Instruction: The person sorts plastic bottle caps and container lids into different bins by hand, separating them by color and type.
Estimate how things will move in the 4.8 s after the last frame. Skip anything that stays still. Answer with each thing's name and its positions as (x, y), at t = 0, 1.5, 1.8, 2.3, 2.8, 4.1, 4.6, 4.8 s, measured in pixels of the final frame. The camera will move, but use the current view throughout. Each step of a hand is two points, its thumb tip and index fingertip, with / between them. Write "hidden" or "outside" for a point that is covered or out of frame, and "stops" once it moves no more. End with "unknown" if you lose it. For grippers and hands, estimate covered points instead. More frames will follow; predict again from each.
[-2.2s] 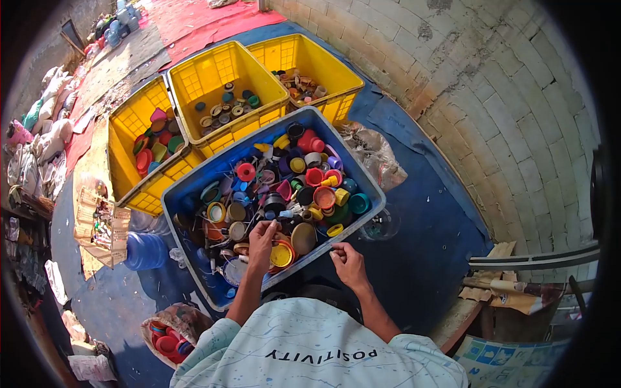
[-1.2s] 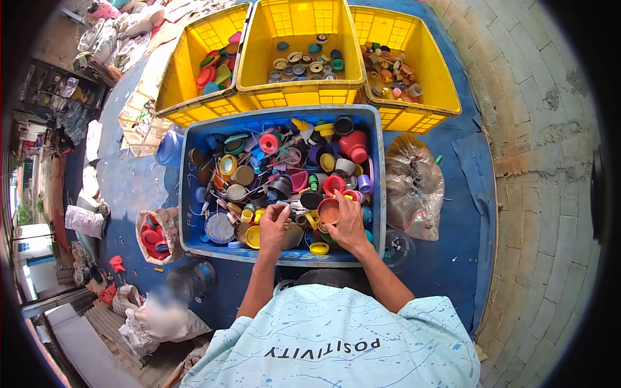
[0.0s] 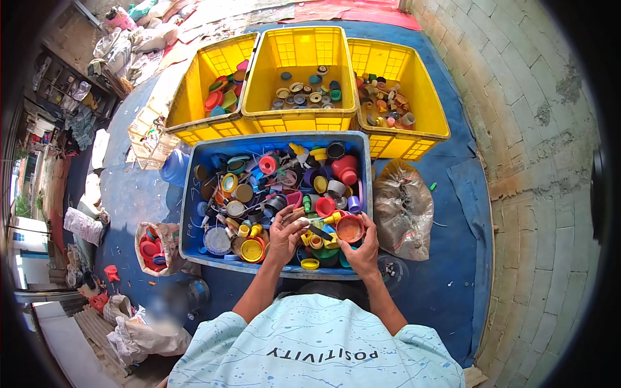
salmon-red round lid: (350, 229) (357, 226) (358, 224) (323, 223) (214, 263) (218, 159) (218, 121) (218, 121)
black round lid: (319, 232) (332, 258) (320, 247) (248, 265) (157, 293) (166, 123) (180, 96) hidden
left hand: (299, 222)/(293, 206) (328, 256)/(322, 250) (315, 247)/(312, 243) (244, 272)/(241, 266) (156, 299)/(155, 296) (160, 125)/(163, 125) (169, 101)/(175, 103) (165, 113)/(171, 115)
right hand: (341, 241)/(364, 214) (350, 237)/(371, 212) (349, 234)/(369, 211) (294, 243)/(309, 223) (169, 288)/(180, 265) (165, 137)/(180, 130) (169, 106)/(183, 95) (163, 132)/(177, 124)

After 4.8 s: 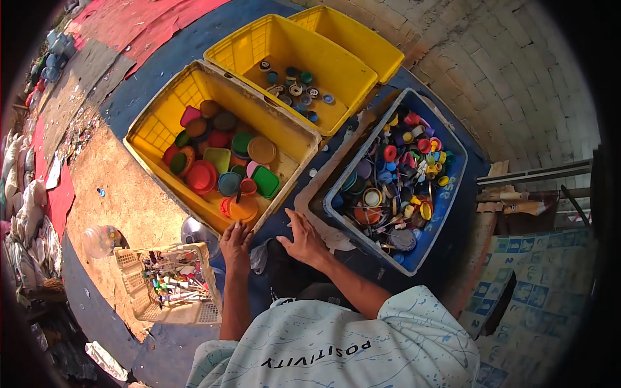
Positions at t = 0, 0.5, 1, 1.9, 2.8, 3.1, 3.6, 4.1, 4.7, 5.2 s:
light blue round cap: hidden hidden hidden hidden (398, 180) (416, 190) (431, 196) (431, 192) (436, 184) (419, 169)
bright blue cap: hidden hidden hidden hidden hidden hidden hidden (415, 145) (443, 156) (436, 147)
left hand: (236, 225)/(238, 221) (312, 223)/(312, 225) (419, 258)/(417, 261) (407, 195)/(397, 191) (405, 177)/(391, 179) (422, 187)/(410, 189) (435, 200)/(423, 197) (435, 194)/(426, 191) (438, 185)/(432, 181) (420, 173)/(415, 169)
right hand: (281, 238)/(289, 210) (354, 266)/(358, 247) (439, 280)/(440, 273) (460, 200)/(459, 197) (451, 162)/(447, 158) (438, 158)/(435, 154) (407, 148)/(402, 147) (420, 147)/(417, 144) (448, 152)/(446, 154) (439, 147)/(437, 148)

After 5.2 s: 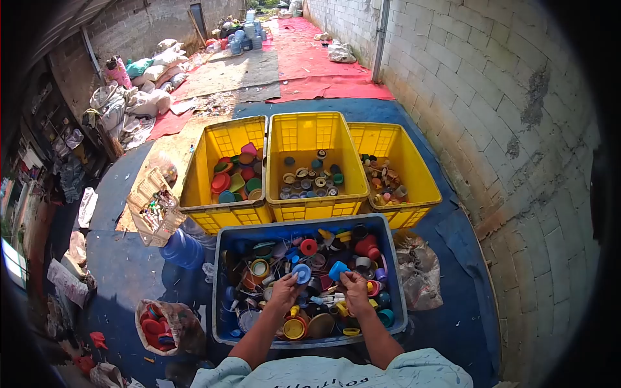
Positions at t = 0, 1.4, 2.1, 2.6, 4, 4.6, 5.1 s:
red cap with center spout: (309, 246) (309, 246) (312, 246) (327, 271) (277, 318) (310, 330) (334, 363)
green cap: hidden hidden hidden (298, 249) (309, 247) (329, 278) (344, 352)
left hand: (296, 275)/(300, 272) (266, 277)/(270, 276) (256, 309)/(260, 308) (275, 297)/(279, 295) (272, 313)/(275, 307) (305, 329)/(305, 322) (330, 366)/(332, 357)
right hand: (342, 274)/(342, 275) (351, 269)/(354, 266) (301, 253)/(314, 236) (316, 282)/(323, 264) (305, 255)/(311, 236) (341, 291)/(350, 276) (366, 379)/(372, 362)

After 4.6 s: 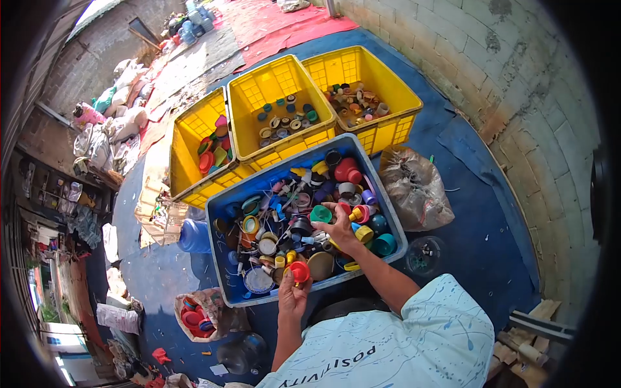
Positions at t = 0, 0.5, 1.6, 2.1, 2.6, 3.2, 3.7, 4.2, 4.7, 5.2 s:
red cap with center spout: (299, 273) (333, 307) (426, 191) (403, 125) (387, 96) hidden hidden hidden hidden hidden
green cap: (321, 215) (360, 292) (406, 202) (392, 152) (373, 116) stops
red cup-shaped cap: (343, 209) (343, 209) (343, 209) (343, 209) (343, 209) (343, 209) (343, 209) (343, 209) (342, 206) (394, 219)
left hand: (289, 272)/(292, 265) (325, 309)/(328, 298) (416, 191)/(415, 189) (396, 119)/(396, 123) (389, 128)/(394, 131) (419, 203)/(423, 207) (345, 237)/(348, 238) (285, 246)/(287, 246) (298, 244)/(300, 244) (340, 191)/(333, 192)
right hand: (314, 223)/(323, 205) (367, 319)/(374, 297) (445, 187)/(439, 183) (420, 123)/(418, 125) (421, 136)/(418, 137) (414, 178)/(411, 175) (379, 205)/(377, 194) (330, 218)/(341, 200) (332, 213)/(342, 196) (402, 206)/(392, 203)

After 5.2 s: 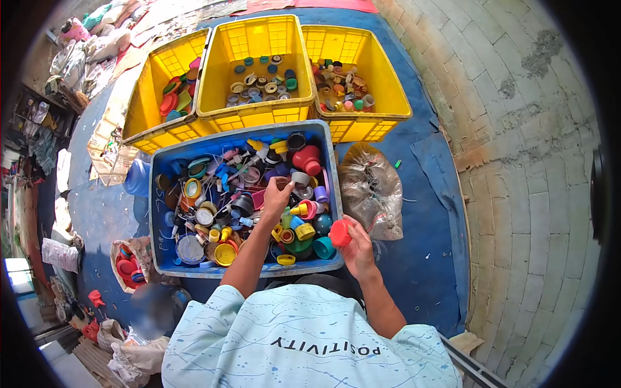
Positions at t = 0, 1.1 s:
left hand: (293, 182)/(285, 179) (293, 210)/(287, 200)
right hand: (353, 226)/(344, 217) (344, 249)/(343, 219)

